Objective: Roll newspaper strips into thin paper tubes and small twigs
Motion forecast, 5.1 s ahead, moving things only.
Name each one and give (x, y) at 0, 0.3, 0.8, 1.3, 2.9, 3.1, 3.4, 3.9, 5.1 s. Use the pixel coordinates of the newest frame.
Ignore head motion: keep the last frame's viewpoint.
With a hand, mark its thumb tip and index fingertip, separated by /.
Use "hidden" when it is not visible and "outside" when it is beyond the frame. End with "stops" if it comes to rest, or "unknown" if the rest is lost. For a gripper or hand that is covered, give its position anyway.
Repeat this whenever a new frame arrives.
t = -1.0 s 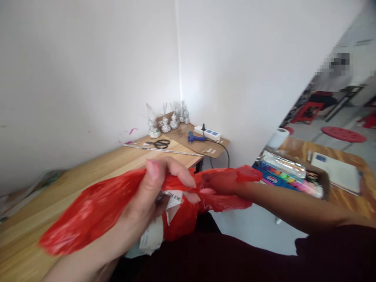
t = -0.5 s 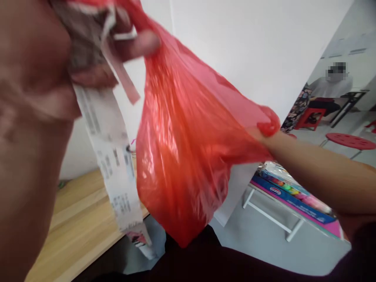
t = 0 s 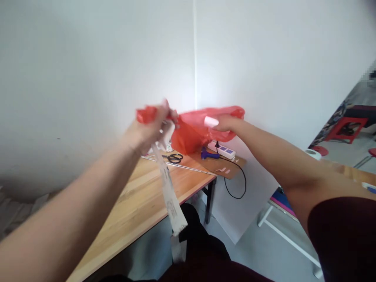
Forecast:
red plastic bag: (193, 132) (195, 143) (209, 134) (202, 138) (192, 136) (196, 134) stops
long newspaper strip: (170, 200) (179, 202) (180, 199) (164, 200) (121, 210) (119, 212) (116, 212) (119, 221) (118, 214)
flattened white tissue roll: (211, 122) (213, 128) (189, 141) (199, 137) (182, 140) (178, 150) (191, 142) (176, 142) (180, 138)
woven paper gourd ornament: (179, 138) (179, 138) (179, 138) (179, 138) (179, 138) (179, 138) (185, 140) (166, 151) (173, 137)
left hand: (162, 103)/(174, 121) (186, 152)/(190, 151) (190, 157)/(189, 150) (174, 171)/(175, 167) (122, 171)/(126, 174) (117, 173)/(121, 176) (116, 173)/(120, 177) (121, 174)/(126, 173) (117, 173)/(125, 178)
right hand: (213, 130)/(212, 120) (208, 130)/(204, 124) (190, 146)/(187, 137) (197, 140)/(199, 139) (186, 144)/(180, 140) (185, 153)/(182, 150) (193, 145)/(192, 143) (172, 144)/(173, 142) (173, 137)/(177, 134)

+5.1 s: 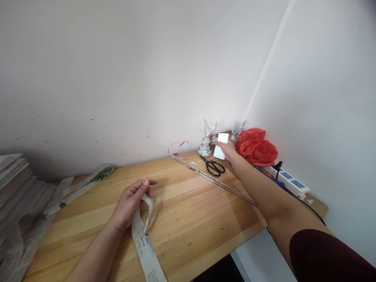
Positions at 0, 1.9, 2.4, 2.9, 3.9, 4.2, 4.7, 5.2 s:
long newspaper strip: (145, 247) (147, 272) (141, 276) (139, 271) (142, 275) (142, 276) (139, 272) (143, 271)
flattened white tissue roll: (222, 146) (152, 194) (146, 191) (143, 191) (152, 195) (149, 193) (137, 189) (158, 196)
white tissue sheet: hidden hidden hidden hidden hidden hidden (186, 178) (200, 184)
left hand: (150, 182)/(156, 187) (154, 186)/(158, 180) (149, 183)/(149, 177) (148, 182)/(147, 175) (157, 188)/(157, 180) (155, 184)/(157, 179) (136, 174)/(145, 173) (163, 196)/(161, 184)
right hand: (214, 142)/(218, 139) (173, 169)/(169, 168) (177, 159)/(175, 163) (182, 156)/(177, 162) (163, 174)/(163, 179) (168, 171)/(166, 176) (185, 162)/(184, 163) (157, 215)/(158, 192)

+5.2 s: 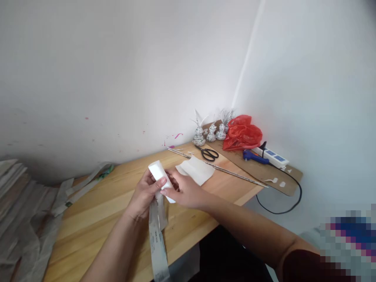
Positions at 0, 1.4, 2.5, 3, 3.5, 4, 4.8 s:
red plastic bag: (242, 134) (244, 132) (242, 129) (251, 124) (244, 129) (242, 136) (239, 135)
long newspaper strip: (157, 239) hidden (222, 181) (228, 175) (232, 195) (238, 200) (137, 216)
flattened white tissue roll: (162, 180) (249, 122) (249, 133) hidden hidden hidden hidden
right hand: (162, 194)/(160, 177) (249, 121)/(244, 126) (258, 133)/(251, 132) unknown

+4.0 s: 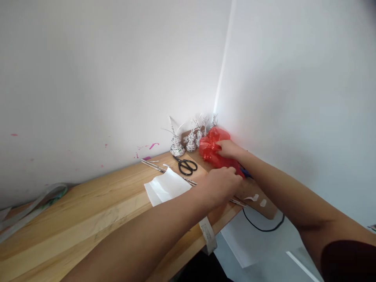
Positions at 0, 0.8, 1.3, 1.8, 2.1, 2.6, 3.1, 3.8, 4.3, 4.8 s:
red plastic bag: (217, 149) (216, 147) (215, 144) stops
long newspaper strip: (207, 233) outside outside outside outside outside outside outside outside outside
white tissue sheet: (167, 187) (167, 187) (167, 187) (167, 187) (167, 187) (159, 191) (210, 165) (226, 171) stops
left hand: (236, 187)/(239, 185) (72, 210)/(79, 198) (74, 203)/(82, 201) (76, 202)/(81, 202) (68, 200)/(86, 196) (62, 200)/(89, 196) (67, 210)/(84, 193) (89, 218)/(99, 193) (93, 214)/(100, 209) (89, 210)/(94, 211)
right hand: (215, 155)/(215, 150) (223, 161)/(224, 138) (215, 144)/(216, 141) (213, 160)/(208, 147) (208, 155)/(210, 149) (155, 202)/(168, 187) (214, 173)/(216, 165) (97, 186)/(100, 190) (54, 225)/(55, 220) unknown

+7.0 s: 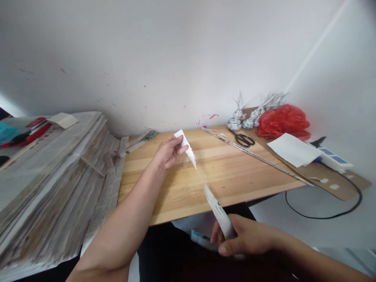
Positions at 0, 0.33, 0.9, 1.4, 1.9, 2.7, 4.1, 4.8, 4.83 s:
long newspaper strip: (210, 197) (205, 189) (197, 185) (193, 178) (201, 183) (200, 179) (197, 181) stops
left hand: (183, 137)/(182, 138) (182, 138)/(181, 139) (184, 137)/(181, 138) (184, 136)/(182, 137) (193, 142)/(188, 144) (193, 142)/(189, 145) (194, 143)/(189, 147) stops
right hand: (221, 255)/(212, 240) (217, 200)/(211, 192) (219, 231)/(211, 222) (200, 214)/(193, 206) (233, 226)/(220, 222) (194, 144)/(199, 148) (193, 143)/(192, 146) (193, 143)/(198, 148) (193, 143)/(198, 148)

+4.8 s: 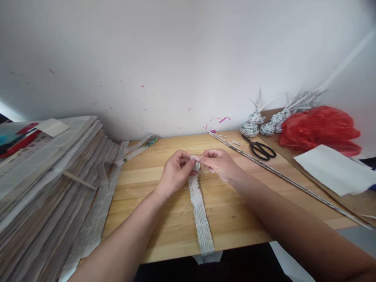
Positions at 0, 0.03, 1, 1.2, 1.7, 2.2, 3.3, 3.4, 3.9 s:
thin wooden toothpick: hidden hidden hidden (186, 158) (196, 154) hidden (196, 155) (195, 155) (187, 158)

